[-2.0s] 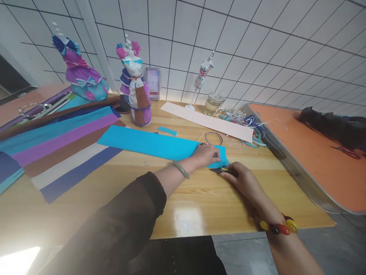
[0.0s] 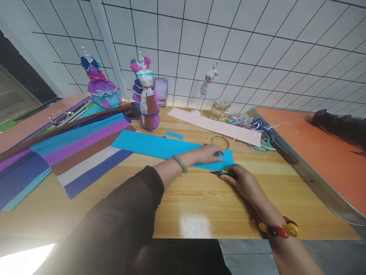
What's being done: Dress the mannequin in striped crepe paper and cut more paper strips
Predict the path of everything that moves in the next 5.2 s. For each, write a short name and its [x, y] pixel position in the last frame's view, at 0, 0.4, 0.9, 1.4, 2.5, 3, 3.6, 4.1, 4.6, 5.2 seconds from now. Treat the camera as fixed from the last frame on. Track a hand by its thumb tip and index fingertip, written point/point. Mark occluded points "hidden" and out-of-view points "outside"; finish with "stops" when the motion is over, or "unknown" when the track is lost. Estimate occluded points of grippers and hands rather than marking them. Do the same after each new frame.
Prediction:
small scissors: [224, 173] [222, 172] [220, 170] [218, 170] [216, 170] [214, 169] [213, 169] [211, 169] [210, 168] [205, 167]
left hand: [222, 161]/[224, 157] [204, 163]/[207, 155] stops
right hand: [221, 176]/[225, 173] [220, 175]/[223, 171] [218, 173]/[222, 171] [216, 173]/[219, 171] [213, 173]/[217, 171] [210, 172]/[214, 169] [211, 173]/[214, 170] [209, 173]/[213, 170] [207, 172]/[211, 169] [203, 171]/[207, 168]

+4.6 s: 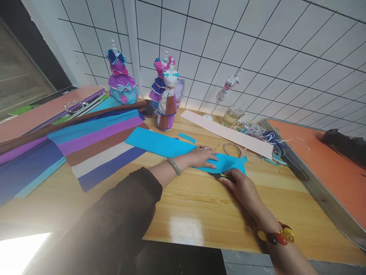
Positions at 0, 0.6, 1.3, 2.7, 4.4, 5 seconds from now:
small scissors: [222, 175] [217, 174] [214, 174] [212, 173] [205, 172] [254, 179]
left hand: [217, 169]/[218, 163] [216, 169]/[218, 163] [215, 169]/[218, 163] [215, 168]/[217, 163] [213, 164]/[216, 163] [214, 157]/[218, 154]
right hand: [220, 179]/[223, 177] [215, 178]/[218, 175] [213, 177]/[216, 174] [210, 177]/[214, 174] [203, 175]/[207, 172] [246, 181]/[247, 183]

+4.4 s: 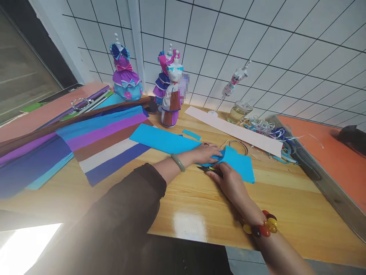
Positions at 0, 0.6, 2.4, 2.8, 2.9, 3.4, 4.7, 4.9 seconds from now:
turquoise crepe paper strip: [187, 146] [190, 146] [254, 159] [254, 159] [254, 159] [230, 159] [227, 159] [227, 159]
small scissors: [209, 169] [262, 177] [275, 191] [276, 192] [276, 192] [273, 193] [250, 182] [247, 181]
multicolored striped crepe paper sheet: [104, 144] [104, 144] hidden [155, 155] [149, 147] stops
left hand: [218, 161]/[221, 160] [220, 154]/[223, 151] unknown
right hand: [208, 172]/[212, 170] [252, 179]/[253, 181] [273, 196]/[275, 194] [276, 196]/[276, 195] [277, 196]/[276, 196] [272, 197]/[275, 198] [249, 184]/[252, 184] [246, 183]/[250, 182]

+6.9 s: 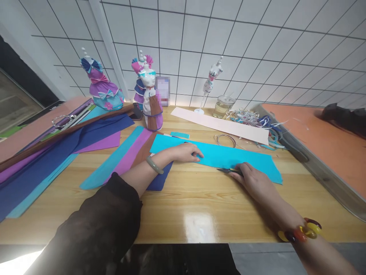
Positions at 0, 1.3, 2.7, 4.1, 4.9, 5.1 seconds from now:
small scissors: [230, 170] [228, 169] [223, 168] [218, 167] [216, 167] [214, 166]
right hand: [230, 174]/[235, 172] [227, 173]/[231, 171] [221, 172]/[226, 169] [217, 172]/[222, 168] [216, 171]/[221, 168] [214, 170]/[219, 167]

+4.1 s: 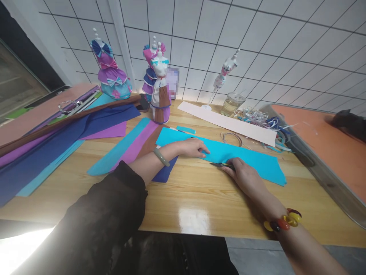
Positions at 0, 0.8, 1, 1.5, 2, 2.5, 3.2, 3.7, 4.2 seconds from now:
small scissors: [222, 164] [221, 164] [219, 163] [222, 164] [216, 162] [218, 163] [213, 161] [214, 163] [211, 161]
left hand: [205, 157]/[210, 155] [205, 157]/[209, 155] [205, 157]/[209, 155] [204, 157]/[209, 154] [204, 157]/[209, 154] [204, 158]/[210, 154] [204, 157]/[210, 153] [200, 148]/[204, 147] [193, 155]/[194, 152]
right hand: [222, 169]/[226, 166] [221, 168]/[225, 166] [219, 167]/[223, 165] [221, 168]/[226, 166] [215, 165]/[220, 163] [218, 166]/[222, 164] [213, 163]/[217, 162] [213, 165]/[218, 163] [211, 164]/[215, 162]

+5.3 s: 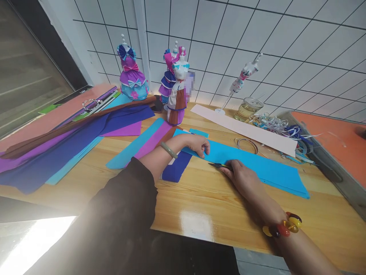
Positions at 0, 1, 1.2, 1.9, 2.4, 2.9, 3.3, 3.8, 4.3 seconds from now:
turquoise crepe paper strip: [234, 157] [234, 156] [234, 156] [234, 156] [233, 155] [233, 156] [233, 155] [235, 156] [241, 161]
small scissors: [221, 165] [217, 164] [215, 163] [215, 162] [211, 160] [211, 161] [205, 158] stops
left hand: [203, 158]/[207, 155] [204, 157]/[209, 155] [204, 157]/[209, 154] [205, 157]/[210, 155] [205, 157]/[210, 154] [205, 157]/[210, 154] [205, 155]/[210, 154] [206, 156]/[210, 154] [185, 150]/[188, 149]
right hand: [221, 168]/[225, 167] [217, 167]/[222, 165] [214, 166]/[219, 164] [214, 166]/[219, 164] [211, 164]/[216, 163] [210, 164]/[215, 163] [206, 161]/[211, 160] stops

